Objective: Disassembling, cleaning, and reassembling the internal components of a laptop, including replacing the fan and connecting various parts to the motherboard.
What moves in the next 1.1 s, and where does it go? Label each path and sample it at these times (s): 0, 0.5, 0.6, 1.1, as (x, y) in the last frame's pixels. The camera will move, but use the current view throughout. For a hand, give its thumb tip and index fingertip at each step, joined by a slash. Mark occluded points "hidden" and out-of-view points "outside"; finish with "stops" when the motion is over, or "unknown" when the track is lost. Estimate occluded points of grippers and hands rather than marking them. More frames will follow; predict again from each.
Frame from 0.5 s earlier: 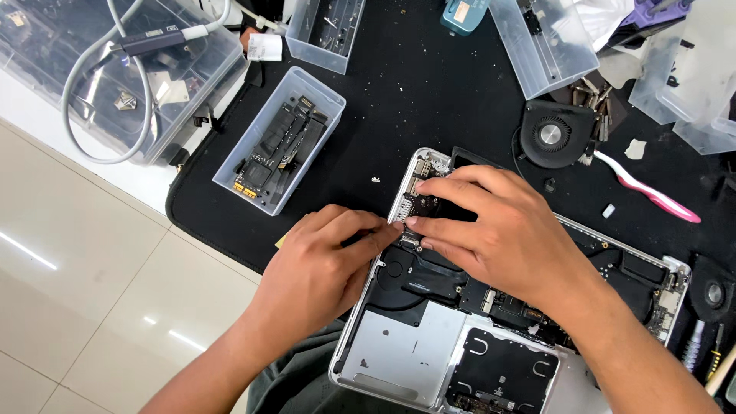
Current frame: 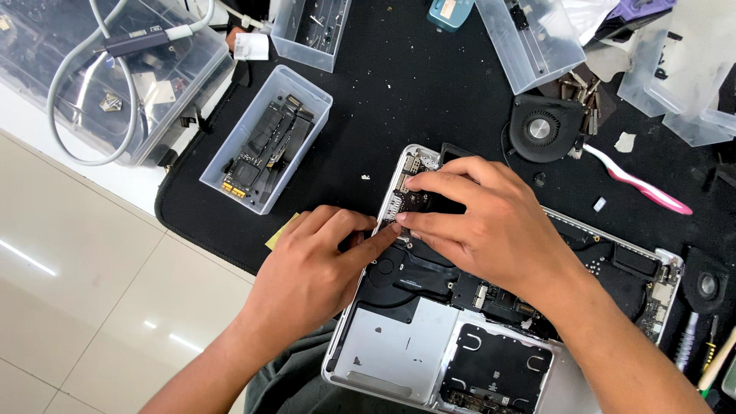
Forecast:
small black I/O circuit board with metal ports: (409, 200) (414, 205) (413, 207) (421, 215)
left hand: (361, 243)/(398, 226) (351, 245)/(401, 229) (350, 245)/(401, 228) (377, 255)/(409, 233)
right hand: (408, 226)/(402, 221) (432, 238)/(415, 225) (463, 246)/(444, 231) (642, 341)/(643, 312)

